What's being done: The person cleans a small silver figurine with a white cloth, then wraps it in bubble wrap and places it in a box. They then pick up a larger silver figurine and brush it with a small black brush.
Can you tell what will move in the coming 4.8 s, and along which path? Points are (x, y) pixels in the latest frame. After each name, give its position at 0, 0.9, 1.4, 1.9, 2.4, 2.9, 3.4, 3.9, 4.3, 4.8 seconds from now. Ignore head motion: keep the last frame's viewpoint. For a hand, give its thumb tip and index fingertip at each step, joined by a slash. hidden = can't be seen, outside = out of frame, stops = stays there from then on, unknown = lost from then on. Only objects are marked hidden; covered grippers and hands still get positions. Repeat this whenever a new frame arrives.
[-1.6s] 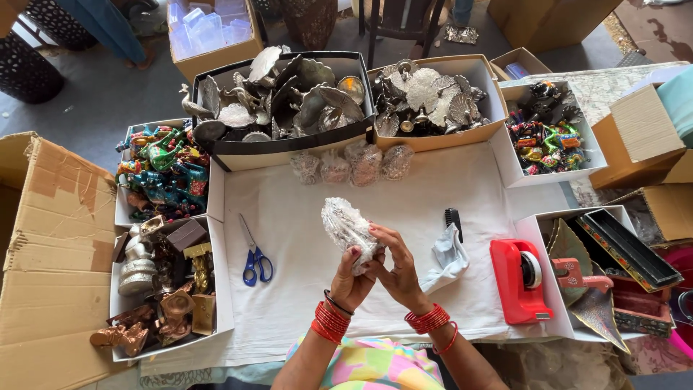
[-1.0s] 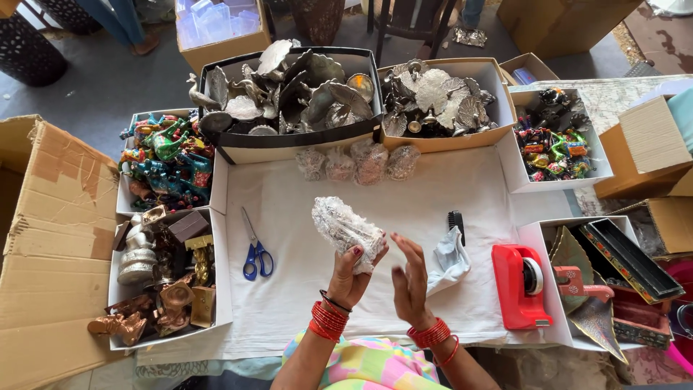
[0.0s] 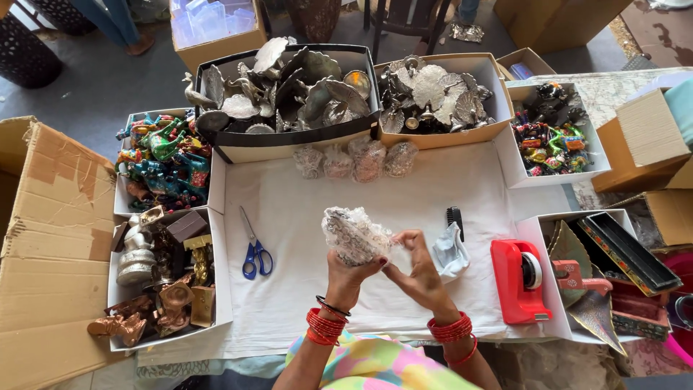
small bubble-wrapped silver figurine: (355, 235) (367, 255) (381, 262) (370, 247) (366, 247) (380, 238) (383, 233) (381, 231) (400, 225) (412, 223)
left hand: (383, 261)/(375, 244) (396, 276)/(380, 250) (401, 284)/(380, 239) (394, 267)/(374, 241) (391, 266)/(369, 241) (393, 269)/(374, 236) (397, 272)/(382, 227) (392, 269)/(381, 226) (402, 261)/(394, 217) (404, 259)/(402, 222)
right hand: (382, 267)/(394, 240) (400, 247)/(384, 240) (403, 253)/(397, 245) (400, 248)/(407, 232) (391, 251)/(388, 232) (396, 261)/(390, 248) (393, 258)/(384, 240) (391, 251)/(380, 240) (398, 254)/(393, 233) (405, 252)/(402, 230)

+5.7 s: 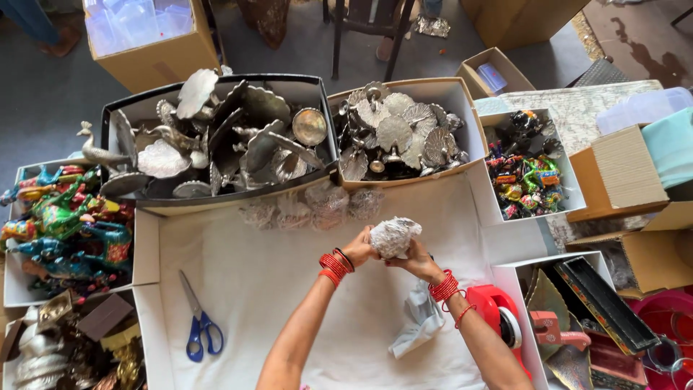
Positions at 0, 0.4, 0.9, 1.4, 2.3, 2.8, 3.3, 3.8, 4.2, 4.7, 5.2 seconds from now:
small bubble-wrapped silver figurine: (394, 237) (404, 210) (400, 203) (391, 203) (386, 200) (389, 200) (396, 202) (393, 198) (393, 198) hidden hidden
left hand: (379, 255)/(382, 229) (387, 220)/(388, 209) (381, 206)/(384, 210) (383, 225)/(372, 219) (388, 218)/(368, 202) (389, 239)/(376, 208) (382, 259)/(376, 231) (310, 333)/(308, 307) (332, 320)/(336, 309) (408, 209)/(420, 195) (404, 204)/(402, 202)
right hand: (387, 263)/(387, 236) (396, 231)/(406, 203) (393, 221)/(405, 192) (388, 224)/(402, 206) (384, 219)/(394, 188) (385, 223)/(404, 196) (391, 227)/(416, 197) (375, 253)/(377, 229) (371, 243)/(377, 220) (368, 242)/(374, 223) (371, 240)/(376, 231)

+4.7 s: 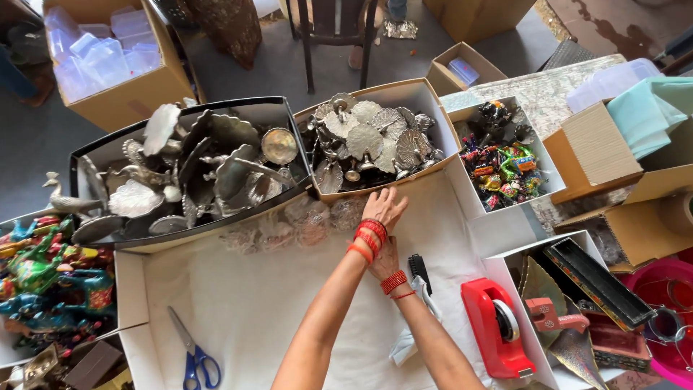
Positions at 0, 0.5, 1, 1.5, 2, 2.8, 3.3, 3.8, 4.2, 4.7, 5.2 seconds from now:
small bubble-wrapped silver figurine: hidden hidden hidden hidden hidden (380, 216) (387, 214) (394, 244) (391, 291) (383, 320) (379, 319)
left hand: (394, 208)/(403, 193) (390, 203)/(387, 202) (388, 203)/(384, 201) (388, 201)/(391, 191) (388, 197)/(383, 193) (360, 243)/(354, 232) (364, 236)/(370, 232) (350, 274)/(353, 274) (337, 293)/(343, 297) (332, 318)/(344, 297) (324, 309)/(296, 293)
right hand: (358, 246)/(362, 226) (361, 243)/(365, 233) (356, 241)/(368, 217) (379, 222)/(390, 216) (373, 202)/(384, 192) (359, 238)/(383, 211) (384, 242)/(387, 219) (393, 259)/(396, 238) (388, 304)/(397, 276) (385, 337)/(386, 303) (377, 345)/(387, 304)

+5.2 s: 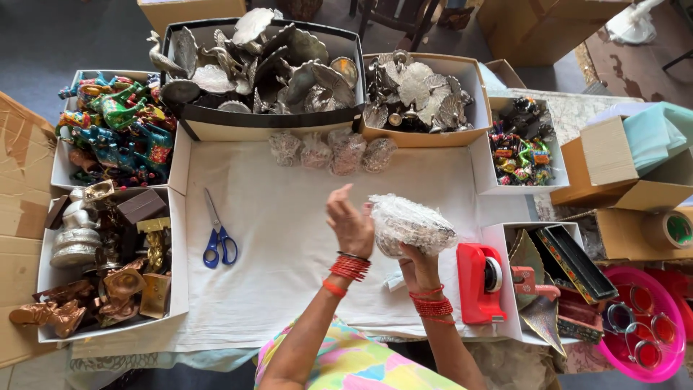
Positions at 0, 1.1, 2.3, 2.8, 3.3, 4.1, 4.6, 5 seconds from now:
small bubble-wrapped silver figurine: (410, 225) (382, 203) (332, 190) (329, 198) (327, 201) (328, 204) (347, 214) (353, 223)
left hand: (369, 204)/(349, 186) (349, 193)/(347, 186) (320, 204)/(324, 184) (313, 210)/(321, 195) (308, 213)/(319, 198) (312, 217)/(322, 205) (330, 224)/(346, 211) (335, 230)/(352, 216)
right hand: (403, 246)/(417, 220) (372, 221)/(388, 188) (360, 182)/(348, 173) (356, 188)/(342, 189) (365, 184)/(339, 192) (351, 205)/(351, 199) (361, 218)/(360, 198) (364, 223)/(350, 199)

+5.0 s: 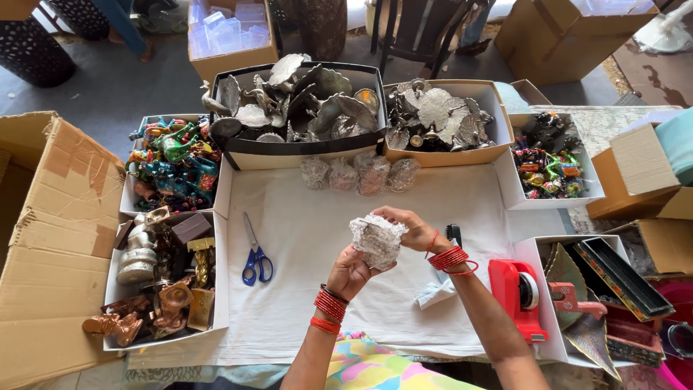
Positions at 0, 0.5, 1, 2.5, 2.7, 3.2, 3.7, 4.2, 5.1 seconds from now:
small bubble-wrapped silver figurine: (376, 239) (370, 235) (388, 242) (434, 191) (432, 187) (430, 175) (425, 180) (429, 171) (438, 173)
large silver figurine: (137, 256) (137, 256) (137, 256) (137, 256) (137, 256) (137, 256) (137, 256) (137, 256) (153, 242)
bluish-white cloth: (437, 289) (437, 289) (437, 289) (437, 289) (437, 289) (437, 289) (437, 289) (437, 289) (430, 268)
left hand: (358, 246)/(375, 233) (357, 243)/(369, 228) (376, 249)/(382, 236) (416, 195)/(423, 191) (415, 192)/(422, 191) (412, 180)/(416, 181) (416, 208)/(414, 207) (306, 275)/(306, 270) (171, 248)/(125, 247)
right hand: (386, 239)/(372, 216) (397, 220)/(390, 219) (397, 234)/(401, 215) (435, 195)/(437, 183) (434, 191)/(437, 178) (431, 188)/(434, 176) (425, 188)/(431, 176) (422, 186)/(445, 166) (425, 303)/(425, 283)

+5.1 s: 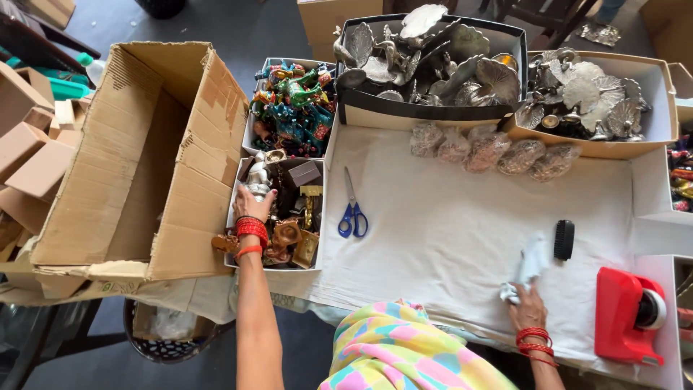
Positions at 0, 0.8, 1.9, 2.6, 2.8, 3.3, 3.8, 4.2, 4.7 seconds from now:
large silver figurine: (257, 182) (255, 175) (510, 240) (499, 235) (478, 233) (460, 229) (446, 231) (443, 233) (438, 235)
small black brush: (563, 239) (563, 239) (568, 241) (577, 241) (550, 237) (507, 240) (494, 237) (488, 238) (490, 226)
bluish-white cloth: (527, 269) (503, 267) (538, 287) stops
left hand: (276, 192)/(238, 183) (259, 185)/(253, 177) (475, 229)/(503, 227) (464, 241)/(486, 223) (429, 230)/(454, 207) (432, 222)/(450, 208) (435, 225)/(455, 207) (433, 229)/(441, 208) (422, 231)/(439, 216)
right hand: (512, 302)/(516, 282) (493, 289)/(489, 282) (562, 251)/(588, 234) (574, 246)/(578, 244) (557, 252)/(558, 238) (506, 259)/(524, 234) (501, 264)/(511, 238) (494, 265)/(503, 239) (498, 253)/(504, 228)

